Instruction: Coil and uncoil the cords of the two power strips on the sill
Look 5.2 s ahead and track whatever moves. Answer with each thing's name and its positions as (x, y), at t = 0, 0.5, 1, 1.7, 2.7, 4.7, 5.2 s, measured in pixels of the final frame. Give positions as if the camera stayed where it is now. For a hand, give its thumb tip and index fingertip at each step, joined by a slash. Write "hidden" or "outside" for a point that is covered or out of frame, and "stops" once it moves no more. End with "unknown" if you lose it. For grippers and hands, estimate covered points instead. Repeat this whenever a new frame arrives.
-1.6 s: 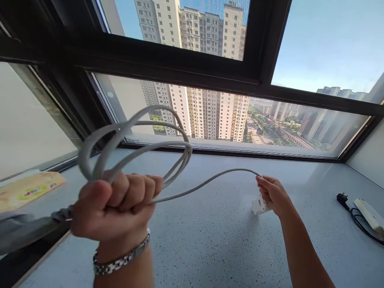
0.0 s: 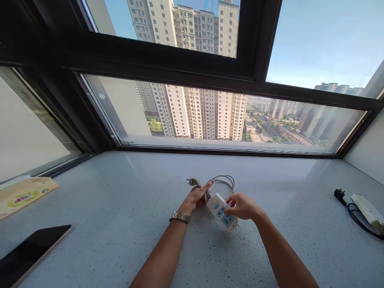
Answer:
white power strip with blue sockets and grey cord: (222, 212) (226, 190) (228, 186) (222, 181) (221, 179) (286, 166) (286, 166)
cream power strip with black cord: (368, 211) (368, 211) (368, 211) (368, 211) (368, 211) (365, 207) (347, 198)
left hand: (216, 182)/(209, 192) (208, 182)/(198, 198) (241, 198)/(237, 184) (227, 190)/(228, 180) (193, 195)/(188, 186) (191, 194)/(188, 189) (192, 194)/(189, 190)
right hand: (225, 210)/(226, 206) (230, 188)/(229, 190) (237, 187)/(232, 193) (239, 185)/(238, 196) (204, 199)/(204, 188) (317, 190)/(319, 185) (290, 191)/(283, 185)

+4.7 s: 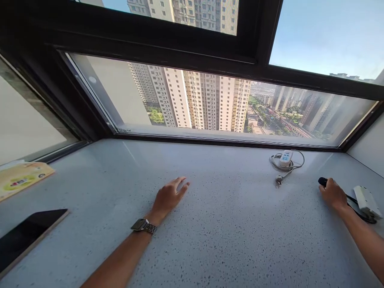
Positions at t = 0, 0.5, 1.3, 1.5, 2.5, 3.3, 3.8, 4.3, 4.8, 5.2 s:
white power strip with blue sockets and grey cord: (286, 158) (286, 158) (281, 174) (284, 175) (282, 173) (284, 173) (283, 173) (283, 172) (286, 176) (289, 179)
cream power strip with black cord: (367, 202) (350, 192) (362, 202) (369, 210) hidden hidden outside (383, 236) hidden hidden
left hand: (188, 183)/(185, 178) (189, 183)/(186, 179) (238, 175)/(240, 169) (307, 144)/(297, 117) (47, 34)/(26, 39) (103, 121)/(85, 121) (156, 171)/(149, 178) (199, 175)/(192, 179) (276, 189)/(258, 195) (304, 135)/(294, 149)
right hand: (316, 183)/(318, 179) (288, 183)/(282, 177) (332, 104)/(331, 110) (319, 65)/(311, 76) (260, 205)/(271, 206) (348, 204)/(347, 205) (328, 218)/(325, 201) (282, 199)/(280, 194) (305, 169)/(303, 162) (229, 211)/(218, 206)

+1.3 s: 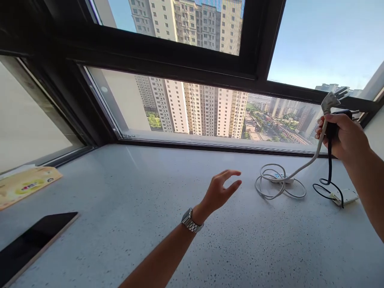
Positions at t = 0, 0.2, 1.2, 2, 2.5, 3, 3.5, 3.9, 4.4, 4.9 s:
cream power strip with black cord: (345, 197) (349, 201) (344, 219) outside outside (368, 229) hidden hidden hidden hidden
left hand: (242, 179)/(242, 173) (300, 150)/(292, 128) (95, 63)/(85, 69) (120, 129)/(106, 129) (162, 176)/(156, 182) (204, 179)/(197, 183) (276, 191)/(259, 197) (298, 143)/(290, 155) (241, 154)/(221, 162) (244, 176)/(224, 185)
right hand: (321, 117)/(321, 122) (307, 89)/(301, 97) (261, 207)/(271, 209) (342, 207)/(341, 208) (325, 221)/(321, 204) (281, 202)/(279, 198) (301, 173)/(299, 166) (236, 210)/(224, 206) (285, 205)/(284, 198) unknown

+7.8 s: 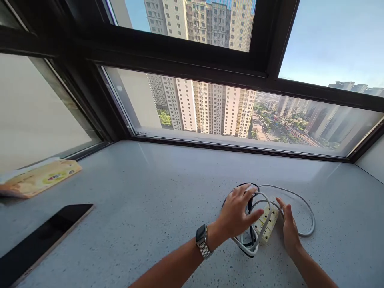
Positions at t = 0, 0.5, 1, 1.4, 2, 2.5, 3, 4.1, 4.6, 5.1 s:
white power strip with blue sockets and grey cord: (247, 226) (232, 199) (173, 169) (141, 162) stops
cream power strip with black cord: (266, 222) (254, 205) (193, 170) (166, 160) stops
left hand: (263, 208)/(258, 186) (254, 230)/(258, 201) (194, 181)/(195, 169) (193, 165)/(189, 159) (266, 198)/(264, 203) (268, 206)/(267, 213) (267, 207)/(266, 214) (265, 211)/(264, 214) (257, 253)/(257, 239) (257, 248)/(258, 243)
right hand: (288, 204)/(275, 197) (281, 201)/(275, 195) (275, 202)/(268, 199) (248, 215)/(259, 229) (223, 249)/(219, 260) (222, 244)/(217, 253) (221, 242)/(219, 250) unknown

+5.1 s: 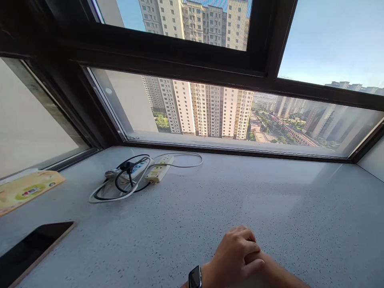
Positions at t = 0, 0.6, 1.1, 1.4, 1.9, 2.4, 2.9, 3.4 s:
left hand: (262, 265)/(262, 259) (260, 258)/(263, 252) (258, 255)/(262, 250) stops
right hand: (236, 229)/(235, 222) (231, 234)/(230, 230) (230, 236)/(228, 232) (228, 234)/(228, 226) (235, 230)/(239, 224) stops

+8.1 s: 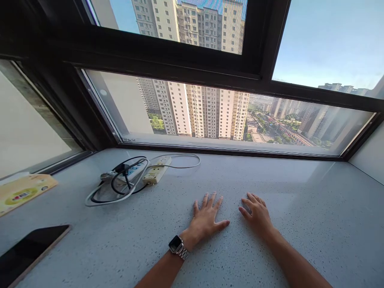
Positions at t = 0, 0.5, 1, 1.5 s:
right hand: (241, 207)/(241, 199) (242, 205)/(244, 196) (243, 208)/(243, 206) (249, 209)/(246, 212)

